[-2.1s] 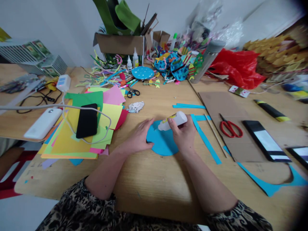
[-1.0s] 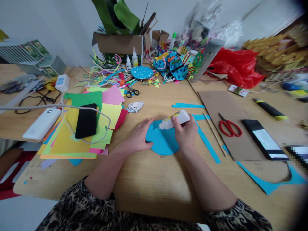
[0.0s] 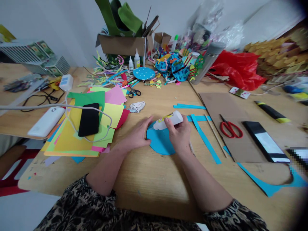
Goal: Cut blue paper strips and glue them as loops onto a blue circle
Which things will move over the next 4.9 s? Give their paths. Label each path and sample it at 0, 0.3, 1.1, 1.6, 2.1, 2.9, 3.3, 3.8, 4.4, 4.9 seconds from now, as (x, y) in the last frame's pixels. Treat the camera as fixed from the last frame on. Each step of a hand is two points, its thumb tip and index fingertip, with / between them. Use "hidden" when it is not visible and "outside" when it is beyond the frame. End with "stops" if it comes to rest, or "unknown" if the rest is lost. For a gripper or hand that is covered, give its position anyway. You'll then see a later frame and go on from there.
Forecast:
white glue bottle with yellow label: (168, 121) (164, 122) (163, 122) (164, 122) (178, 122) (170, 127) (171, 126) (179, 122) (163, 127) (163, 127)
right hand: (165, 118)/(172, 117) (159, 120)/(167, 117) (159, 121)/(166, 117) (159, 121)/(167, 117) (176, 116)/(181, 117) (164, 126)/(171, 121) (163, 126)/(171, 121) (180, 115)/(181, 117) (159, 126)/(165, 122) (158, 127)/(164, 122)

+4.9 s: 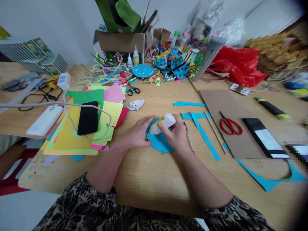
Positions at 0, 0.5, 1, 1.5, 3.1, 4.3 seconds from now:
white glue bottle with yellow label: (162, 124) (163, 126) (162, 125) (163, 126) (193, 115) (174, 119)
right hand: (158, 125)/(164, 119) (157, 125)/(164, 120) (157, 125)/(163, 120) (157, 126)/(163, 120) (203, 105)/(195, 109) (170, 115)/(176, 114)

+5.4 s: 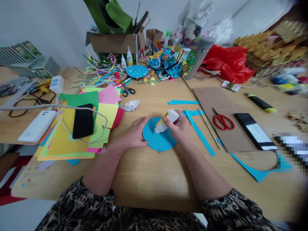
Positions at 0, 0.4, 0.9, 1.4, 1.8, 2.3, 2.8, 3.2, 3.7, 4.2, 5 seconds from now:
white glue bottle with yellow label: (167, 121) (166, 122) (179, 116) (187, 114) (191, 113) (190, 109) (192, 107) (194, 104) (260, 81) (193, 94) (157, 103)
right hand: (162, 118)/(167, 117) (161, 120)/(167, 118) (183, 107)/(181, 109) (197, 104)/(190, 109) (202, 104)/(191, 109) (202, 103)/(191, 106) (205, 102)/(193, 103) (208, 100)/(197, 100) (285, 81)/(273, 72) (199, 93)/(200, 93) (160, 105)/(162, 101)

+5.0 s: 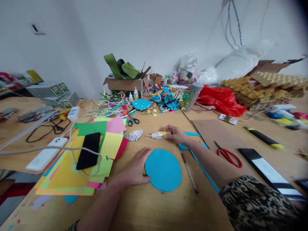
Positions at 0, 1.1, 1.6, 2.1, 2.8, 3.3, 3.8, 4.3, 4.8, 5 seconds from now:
long blue paper strip: (208, 176) (208, 176) (210, 175) (205, 152) (206, 156) (156, 153) (151, 158) (155, 156) (152, 159) (152, 158)
left hand: (147, 179)/(152, 150) (147, 178)/(152, 150) (148, 177)/(153, 150) (148, 177)/(153, 150) (149, 177)/(153, 149) (144, 151)/(144, 148) (145, 154)/(143, 157) (144, 151)/(143, 157) (146, 154)/(142, 159) (146, 156)/(143, 159)
right hand: (163, 137)/(164, 132) (171, 135)/(167, 123) (194, 157)/(199, 157) (210, 158)/(203, 156) (204, 158)/(206, 164) (163, 154)/(165, 160) (157, 156)/(160, 160) (159, 154)/(162, 159) (158, 156)/(164, 161) (159, 155)/(164, 159)

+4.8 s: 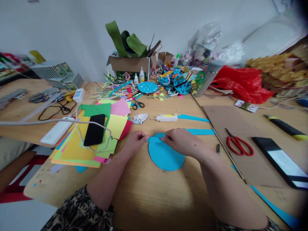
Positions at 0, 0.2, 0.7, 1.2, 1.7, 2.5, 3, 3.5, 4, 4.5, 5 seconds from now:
left hand: (150, 136)/(146, 141) (150, 138)/(146, 141) (152, 139)/(147, 136) (150, 140)/(148, 134) (143, 140)/(147, 137) (142, 146)/(151, 141) (143, 146)/(152, 141) (143, 146)/(152, 141) (144, 146)/(152, 142) (146, 147)/(152, 142) (146, 148)/(152, 143)

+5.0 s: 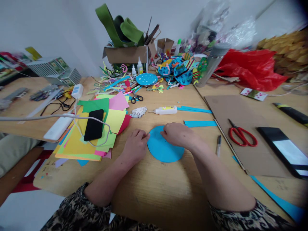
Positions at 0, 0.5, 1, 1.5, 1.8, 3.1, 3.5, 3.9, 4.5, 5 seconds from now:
left hand: (145, 141)/(151, 136) (146, 141)/(150, 135) (146, 143)/(154, 137) (155, 141)/(152, 136) (157, 138)/(154, 134) (152, 142)/(156, 134) (153, 145)/(158, 136) (155, 146)/(158, 135) (158, 146)/(158, 134) (159, 146)/(158, 134)

